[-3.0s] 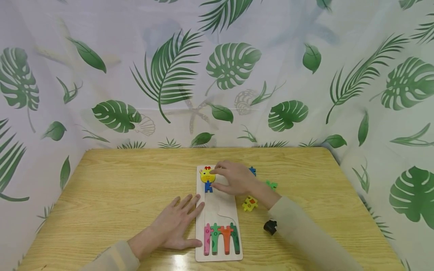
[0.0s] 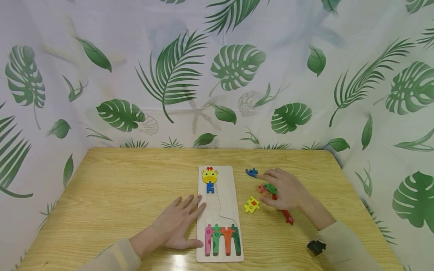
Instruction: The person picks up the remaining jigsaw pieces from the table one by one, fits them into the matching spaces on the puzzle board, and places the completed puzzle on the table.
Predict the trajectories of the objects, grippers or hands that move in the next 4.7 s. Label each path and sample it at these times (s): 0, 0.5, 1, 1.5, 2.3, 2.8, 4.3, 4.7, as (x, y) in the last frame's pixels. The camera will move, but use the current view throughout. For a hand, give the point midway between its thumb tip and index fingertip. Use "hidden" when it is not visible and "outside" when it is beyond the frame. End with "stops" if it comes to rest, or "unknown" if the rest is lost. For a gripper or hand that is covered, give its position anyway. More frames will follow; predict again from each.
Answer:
light pink jigsaw piece: (263, 190) (263, 190) (263, 190) (262, 190) (256, 190) (255, 189) stops

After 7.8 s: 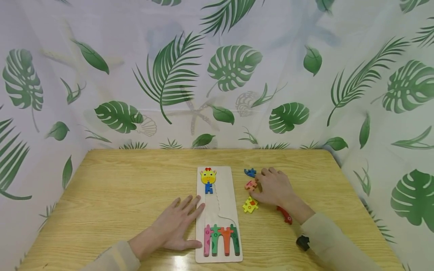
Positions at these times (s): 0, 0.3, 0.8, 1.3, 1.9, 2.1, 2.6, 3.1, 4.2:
light pink jigsaw piece: (251, 186) (249, 185) (244, 184) (237, 183) (230, 184) (228, 184) (222, 186) (214, 191) (210, 197)
right hand: (258, 182) (256, 182) (251, 180) (245, 179) (238, 180) (236, 181) (230, 183) (224, 187) (219, 191)

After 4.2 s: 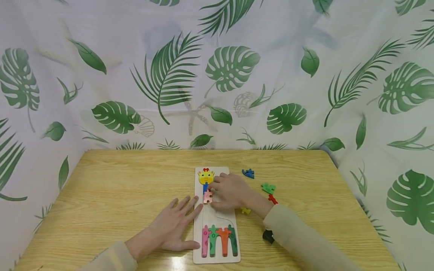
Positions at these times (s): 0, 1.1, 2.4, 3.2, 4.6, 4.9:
right hand: (217, 191) (216, 192) (216, 192) (217, 190) (237, 181) (243, 179)

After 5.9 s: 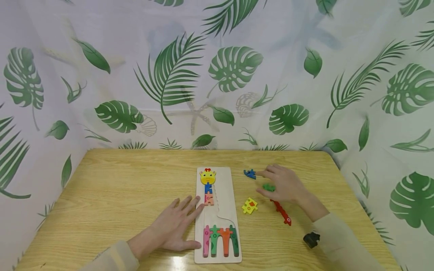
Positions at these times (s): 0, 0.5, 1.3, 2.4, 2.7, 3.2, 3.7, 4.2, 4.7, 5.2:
right hand: (260, 178) (263, 181) (267, 184) (269, 182) (270, 182) (272, 181) (273, 180) (274, 180) stops

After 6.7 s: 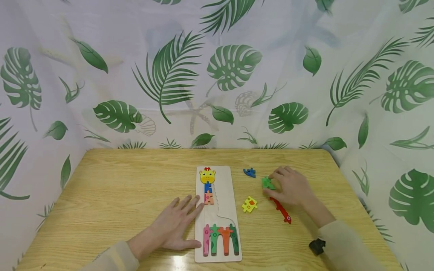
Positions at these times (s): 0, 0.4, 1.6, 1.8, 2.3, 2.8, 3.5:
light green jigsaw piece: (268, 184) (263, 185) (248, 190) (244, 192) (236, 196) (228, 198) (219, 200)
right hand: (269, 181) (265, 183) (251, 188) (248, 189) (241, 193) (233, 195) (225, 197)

